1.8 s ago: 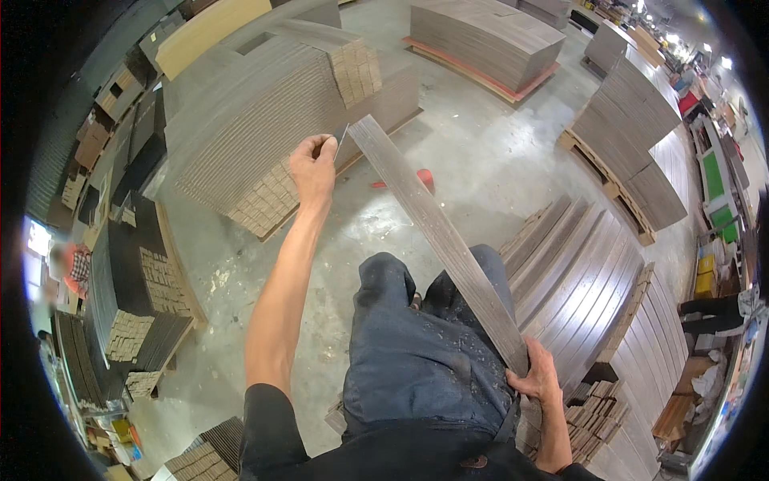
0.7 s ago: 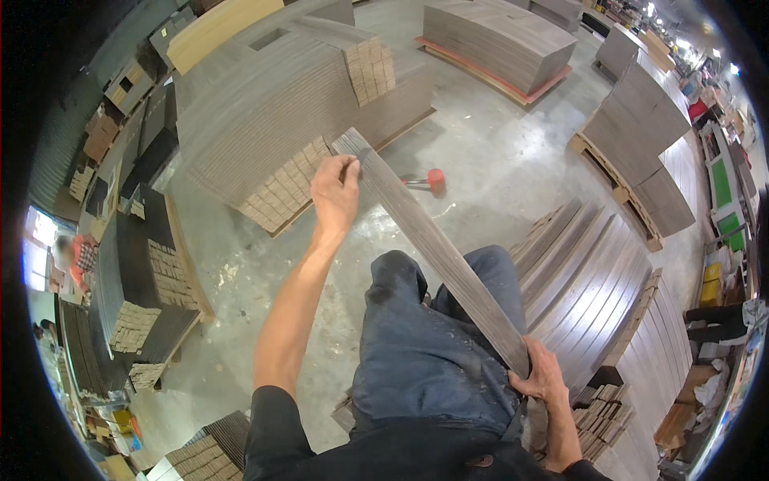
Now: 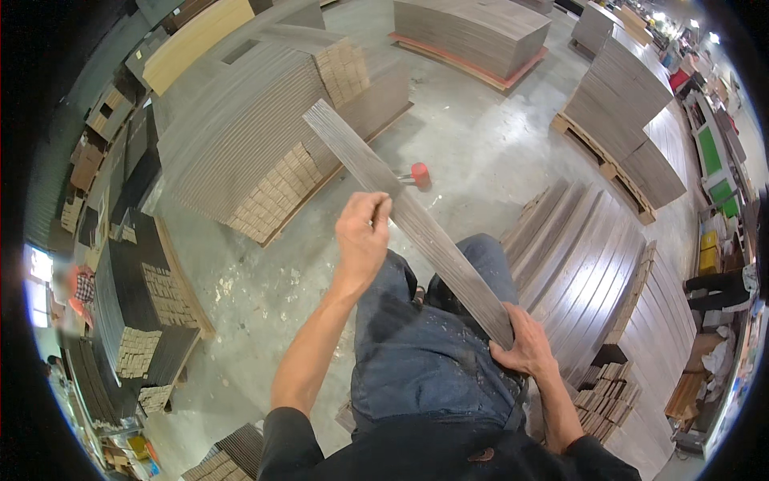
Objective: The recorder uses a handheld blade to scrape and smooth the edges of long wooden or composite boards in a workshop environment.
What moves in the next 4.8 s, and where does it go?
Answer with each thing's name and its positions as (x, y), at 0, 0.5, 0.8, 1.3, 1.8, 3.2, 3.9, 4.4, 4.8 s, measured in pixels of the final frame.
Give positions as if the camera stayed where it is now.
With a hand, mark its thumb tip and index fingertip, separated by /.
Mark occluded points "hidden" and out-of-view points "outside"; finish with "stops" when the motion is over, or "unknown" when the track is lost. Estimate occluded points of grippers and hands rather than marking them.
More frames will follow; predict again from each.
long grey wood-grain board: (415, 222) (431, 205) (433, 199) (449, 209) (495, 294) (503, 289) (505, 286) (530, 276) (535, 279)
small dark scraper blade: (390, 201) (434, 224) (487, 283) (475, 260) (504, 310) (518, 318) (532, 323) (547, 383) (537, 327)
left hand: (387, 205)/(386, 200) (433, 234)/(433, 230) (479, 286)/(479, 282) (469, 255)/(468, 254) (501, 304)/(500, 306) (515, 316)/(512, 313) (525, 330)/(528, 318) (542, 386)/(551, 373) (528, 324)/(532, 316)
right hand: (495, 345)/(504, 303) (489, 328)/(505, 286) (486, 320)/(503, 280) (488, 327)/(509, 285) (503, 251)/(470, 253) (509, 228)/(483, 228) (513, 222)/(489, 225) (543, 217)/(520, 219) (550, 217)/(529, 213)

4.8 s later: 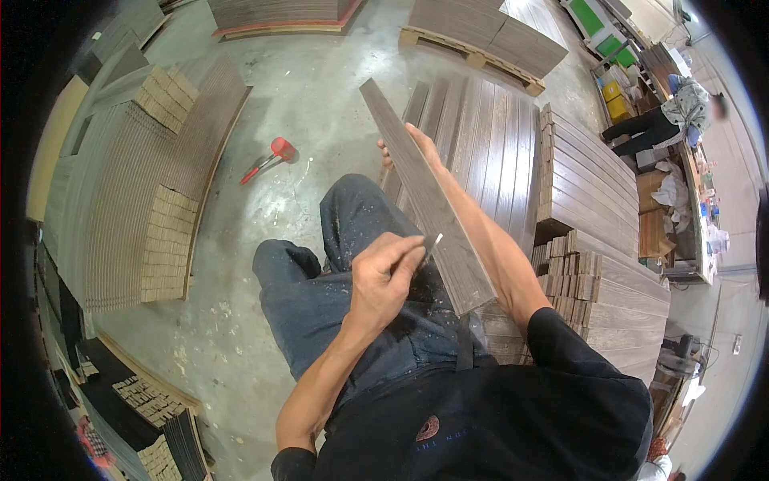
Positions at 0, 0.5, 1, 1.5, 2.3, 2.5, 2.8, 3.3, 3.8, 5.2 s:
long grey wood-grain board: (423, 192) (421, 192) (420, 188) (430, 189) (353, 222) (357, 236) (350, 241) (347, 243) (346, 231) (306, 223)
small dark scraper blade: (430, 247) (449, 276) (460, 299) (431, 308) (248, 245) (219, 236) (208, 231) (227, 219) (277, 216) (275, 207)
left hand: (416, 249)/(417, 238) (445, 289)/(449, 274) (448, 305)/(456, 291) (417, 306)/(423, 298) (242, 242)/(242, 236) (219, 240)/(216, 235) (203, 234)/(199, 227) (230, 227)/(222, 216) (281, 226)/(274, 216) (265, 203)/(264, 196)
right hand: (408, 124)/(384, 131) (405, 123)/(386, 130) (411, 123)/(389, 127) (418, 116)/(397, 125) (373, 249)/(363, 203) (373, 255)/(358, 214) (374, 260)/(354, 221) (374, 261)/(356, 223) (367, 254)/(360, 214) (373, 232)/(345, 259)

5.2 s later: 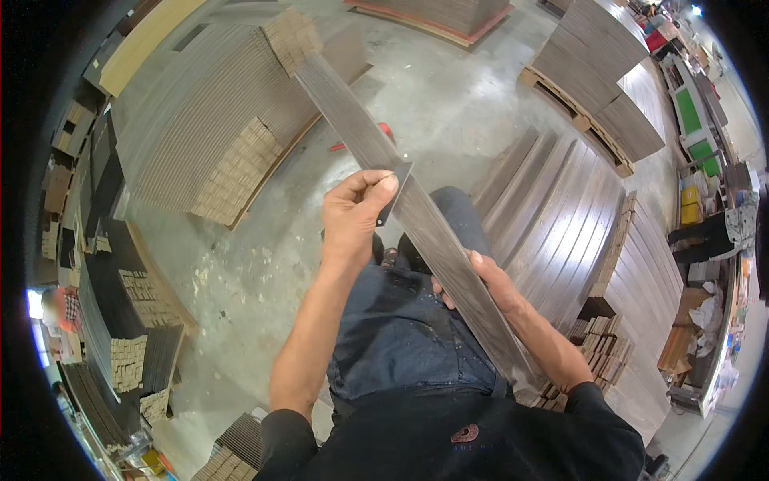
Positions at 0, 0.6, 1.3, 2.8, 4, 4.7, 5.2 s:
long grey wood-grain board: (416, 216) (423, 220) (429, 223) (497, 157) (536, 227) (528, 220) (607, 253)
small dark scraper blade: (395, 190) (396, 185) (438, 227) (442, 285) hidden (430, 277) (434, 247)
left hand: (389, 182)/(387, 175) (386, 189)/(387, 178) (429, 233)/(434, 217) (436, 282)/(442, 279) (447, 285)/(447, 287) (429, 277)/(431, 271) (432, 240)/(436, 235)
right hand: (476, 250)/(434, 263) (468, 231)/(431, 254) (445, 200)/(423, 227) (523, 150)/(485, 149) (530, 208)/(525, 220) (495, 252)/(474, 223) (586, 259)/(581, 230)

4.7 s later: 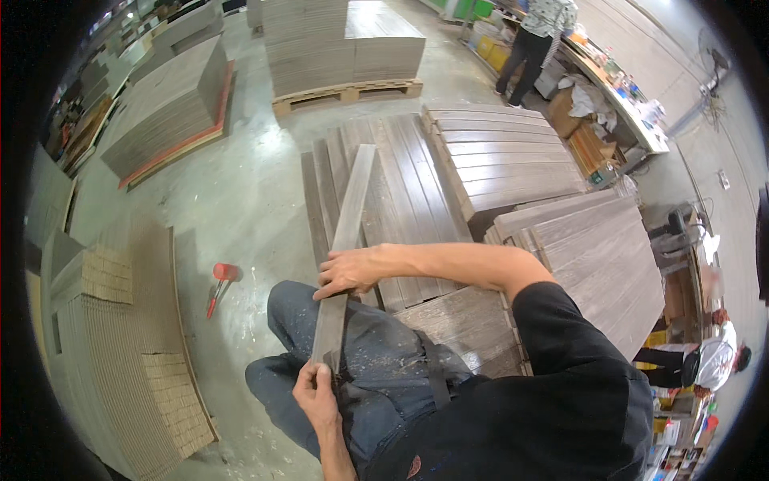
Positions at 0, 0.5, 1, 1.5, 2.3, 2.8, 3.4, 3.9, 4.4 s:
long grey wood-grain board: (345, 247) (425, 200) (537, 198) (558, 207) hidden hidden hidden hidden hidden
small dark scraper blade: (326, 364) (300, 349) (297, 339) (298, 342) (291, 360) stops
long grey wood-grain board: (375, 204) (375, 204) (375, 204) (375, 204) (375, 204) (369, 215) (365, 189) (362, 192) (357, 196)
left hand: (324, 366)/(322, 359) (292, 348)/(294, 339) (288, 331)/(293, 328) (289, 334)/(296, 330) (283, 355)/(286, 351) (287, 351)/(290, 347) stops
right hand: (352, 292)/(312, 296) (414, 224)/(383, 213) (524, 211)/(508, 184) (558, 206)/(544, 199) (398, 275)/(371, 252) (403, 306)/(383, 296) (371, 257)/(374, 226) (366, 256)/(366, 229) (355, 254)/(361, 229)

